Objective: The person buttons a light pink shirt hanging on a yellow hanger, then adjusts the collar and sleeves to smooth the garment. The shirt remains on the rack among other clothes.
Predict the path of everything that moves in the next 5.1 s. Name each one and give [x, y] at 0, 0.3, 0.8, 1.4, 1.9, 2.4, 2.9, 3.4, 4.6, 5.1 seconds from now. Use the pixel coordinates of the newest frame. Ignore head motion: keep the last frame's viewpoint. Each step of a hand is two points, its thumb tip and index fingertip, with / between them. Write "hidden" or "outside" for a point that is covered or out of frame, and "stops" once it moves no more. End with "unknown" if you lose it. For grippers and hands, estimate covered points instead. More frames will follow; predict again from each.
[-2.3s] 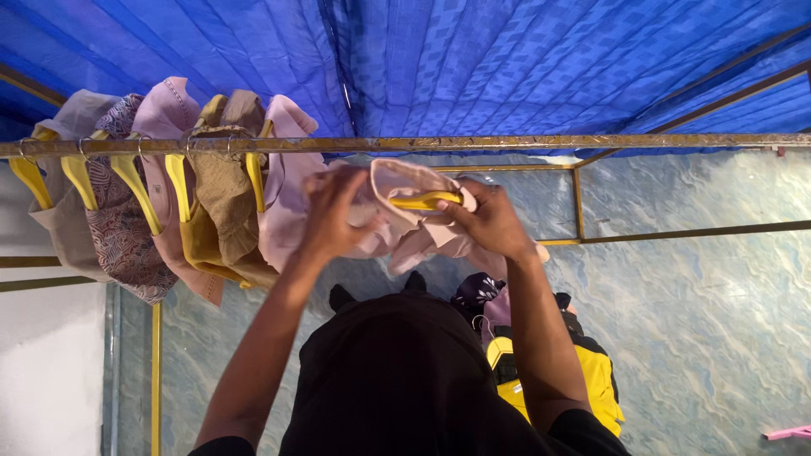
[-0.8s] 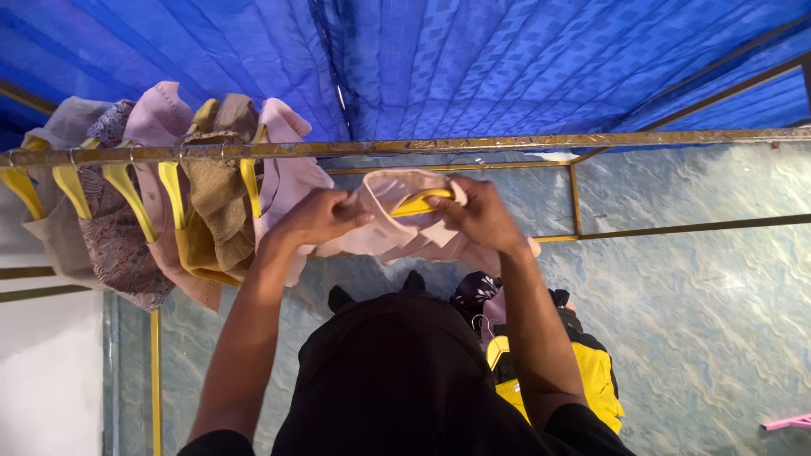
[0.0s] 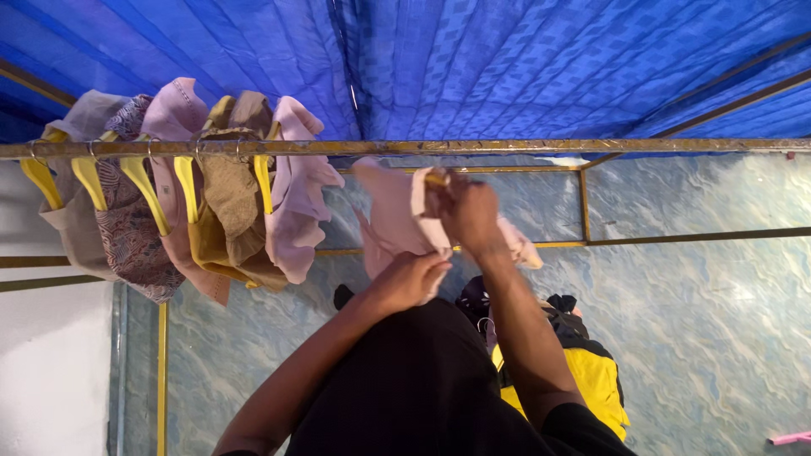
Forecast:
light pink shirt: [405, 222] [392, 227] [405, 238] [411, 221] [414, 234] [410, 243] [397, 209] [400, 223] [388, 252] [387, 243]
yellow hanger: [435, 181] [416, 202] [409, 194] [418, 195] [400, 204] [382, 213] [371, 183] [370, 194] [413, 232] [426, 230]
left hand: [444, 267]/[445, 262] [440, 275]/[434, 273] [391, 221]/[376, 219] [383, 224]/[362, 226] [386, 247]/[366, 242] [347, 224]/[340, 223] [346, 209]/[340, 215] [340, 211]/[323, 218] [352, 230]/[347, 230] [335, 217]/[321, 219]
right hand: [435, 186]/[436, 177] [415, 208]/[418, 198] [409, 198]/[433, 170] [479, 182]/[477, 181] [422, 193]/[415, 182] [444, 177]/[479, 136] [400, 247]/[425, 210] [493, 184]/[488, 170] [391, 241]/[385, 225] [418, 242]/[400, 215]

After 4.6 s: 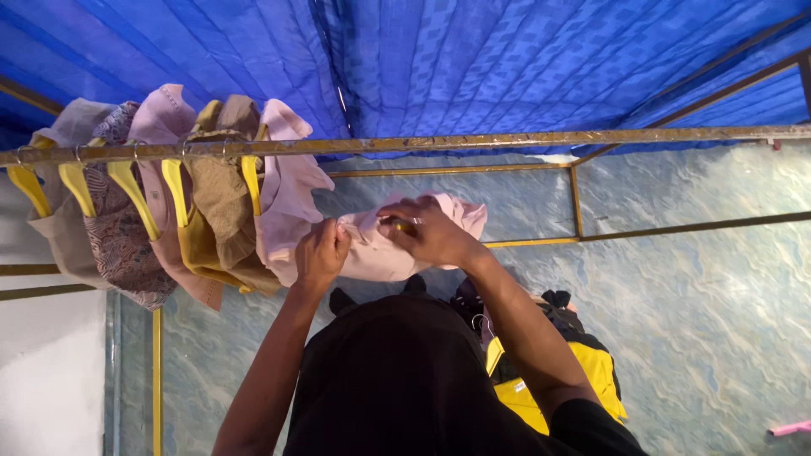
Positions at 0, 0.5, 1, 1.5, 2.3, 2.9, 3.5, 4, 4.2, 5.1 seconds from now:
light pink shirt: [380, 247] [379, 238] [394, 211] [398, 199] [419, 220] [435, 221] [436, 220] [396, 220] [392, 215] [385, 207]
yellow hanger: [403, 225] [416, 224] [431, 197] [435, 200] [487, 203] [495, 188] [473, 179] [456, 190] [464, 185] [456, 179]
left hand: [344, 227]/[339, 227] [327, 213]/[313, 216] [316, 207]/[303, 218] [390, 256]/[385, 260] [327, 241]/[329, 231] [370, 273]/[371, 270] [425, 289]/[429, 291] [308, 198]/[318, 187] [276, 192]/[311, 182] [284, 184]/[289, 187]
right hand: [381, 234]/[375, 219] [409, 236]/[390, 209] [432, 208]/[423, 166] [438, 206]/[411, 180] [493, 212]/[473, 183] [495, 212]/[483, 161] [479, 188]/[483, 166] [452, 195]/[456, 188] [459, 187]/[463, 180] [468, 186]/[470, 177]

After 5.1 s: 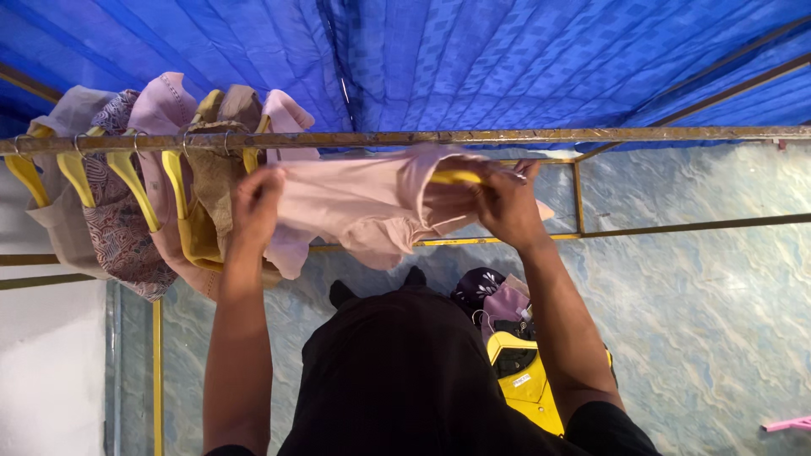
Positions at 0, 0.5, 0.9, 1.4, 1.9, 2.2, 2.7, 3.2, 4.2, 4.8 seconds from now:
light pink shirt: [387, 205] [416, 202] [415, 201] [406, 215] [383, 211] [397, 221] [369, 232] [319, 197] [348, 213] [351, 199]
yellow hanger: [459, 177] [472, 192] [479, 180] [408, 263] [415, 266] [411, 275] [399, 284] [387, 292] [312, 145] [350, 123]
left hand: [283, 181]/[289, 184] [330, 200]/[322, 175] [347, 232]/[350, 226] [379, 209]/[378, 182] [278, 173]/[284, 173] [262, 167]/[281, 164] [389, 106]/[391, 101] [183, 21]/[193, 34] [326, 185]/[319, 141] [323, 176]/[312, 156]
right hand: [471, 184]/[473, 176] [470, 197]/[466, 188] [484, 190]/[477, 175] [431, 265]/[404, 258] [441, 270]/[416, 261] [436, 283]/[408, 273] [390, 307]/[366, 311] [411, 307]/[386, 313] [423, 185]/[439, 118] [448, 174]/[468, 157]

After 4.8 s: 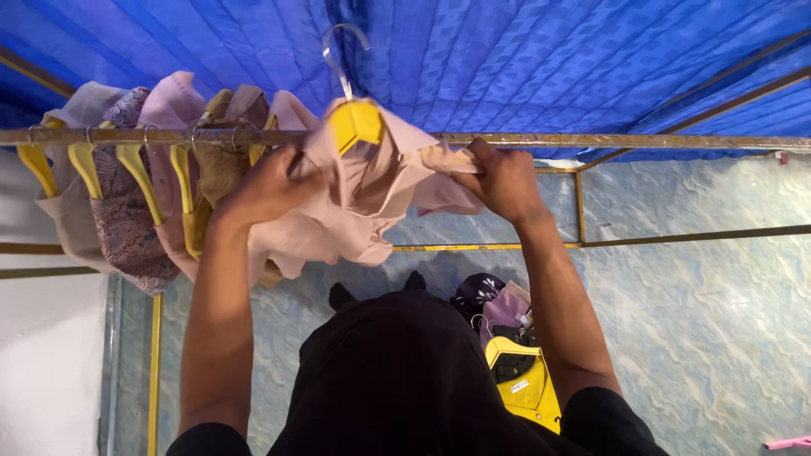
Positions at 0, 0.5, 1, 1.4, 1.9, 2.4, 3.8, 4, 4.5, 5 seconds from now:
light pink shirt: [355, 196] [388, 154] [354, 169] [350, 190] [347, 200] [331, 216] [373, 223] [379, 224] [374, 221] [377, 228]
yellow hanger: [356, 123] [377, 88] [313, 123] [265, 150] [284, 169] [284, 182] [326, 176] [332, 181] [324, 180] [338, 187]
left hand: [328, 173]/[317, 154] [339, 145]/[293, 118] [334, 51]/[283, 40] [221, 55]/[218, 65] [240, 72]/[234, 84] [251, 83]/[248, 94] [326, 192]/[310, 169] [330, 196]/[318, 175] [327, 195]/[312, 169] [345, 200]/[331, 181]
right hand: [451, 175]/[470, 159] [464, 163]/[490, 154] [454, 183]/[450, 165] [524, 171]/[520, 169] [535, 136]/[549, 114] [419, 204]/[425, 179] [492, 171]/[500, 171] [491, 160]/[499, 159] [443, 197]/[437, 182] [453, 182]/[457, 171]

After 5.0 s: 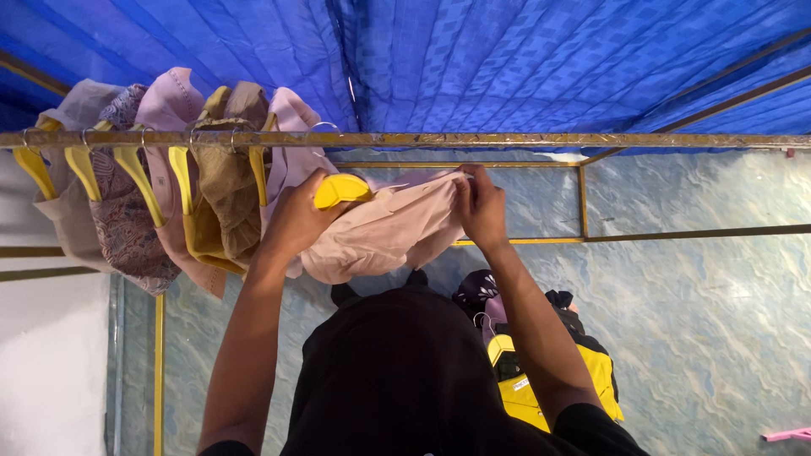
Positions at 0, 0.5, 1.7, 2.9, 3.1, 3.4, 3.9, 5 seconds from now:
light pink shirt: [380, 231] [366, 230] [384, 213] [420, 235] [397, 223] [398, 220] [389, 232] [394, 225]
yellow hanger: [340, 190] [338, 210] [373, 226] [472, 202] [511, 195] [532, 197] [446, 198] [458, 189]
left hand: [347, 204]/[333, 184] [325, 214]/[330, 199] [382, 240]/[385, 220] [276, 217]/[279, 206] [198, 217]/[197, 203] [149, 244]/[156, 236] [307, 215]/[308, 216] [302, 174]/[304, 167]
right hand: [457, 184]/[461, 172] [463, 197]/[460, 175] [389, 243]/[418, 205] [483, 200]/[482, 197] [526, 192]/[520, 190] [547, 192]/[537, 192] [434, 199]/[435, 192] [457, 192]/[458, 196]

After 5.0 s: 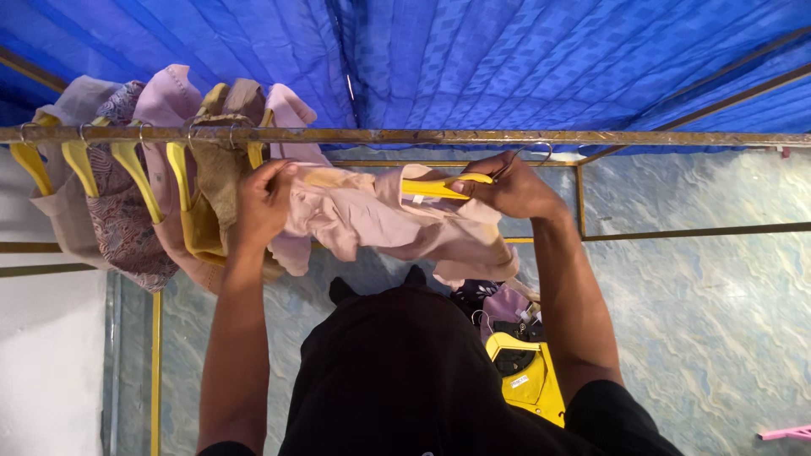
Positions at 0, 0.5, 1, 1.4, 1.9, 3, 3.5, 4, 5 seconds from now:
light pink shirt: [393, 222] [425, 219] [421, 202] [410, 198] [388, 203] [391, 187] [395, 196] [381, 186] [361, 192]
yellow hanger: [456, 186] [481, 164] [472, 158] [469, 166] [452, 169] [441, 146] [432, 153] [420, 160] [405, 171]
left hand: [301, 169]/[303, 162] [309, 189]/[297, 178] [296, 177]/[300, 164] [272, 165]/[271, 144] [318, 188]/[304, 202] [393, 222]/[347, 184] [417, 255]/[412, 234] [411, 235]/[394, 223] [424, 235]/[423, 216]
right hand: [455, 189]/[457, 193] [475, 166]/[477, 166] [470, 162]/[471, 159] [463, 177]/[456, 169] [448, 181]/[435, 170] [430, 159]/[435, 149] [424, 159]/[426, 153] [412, 170]/[417, 163] [400, 178]/[401, 169]

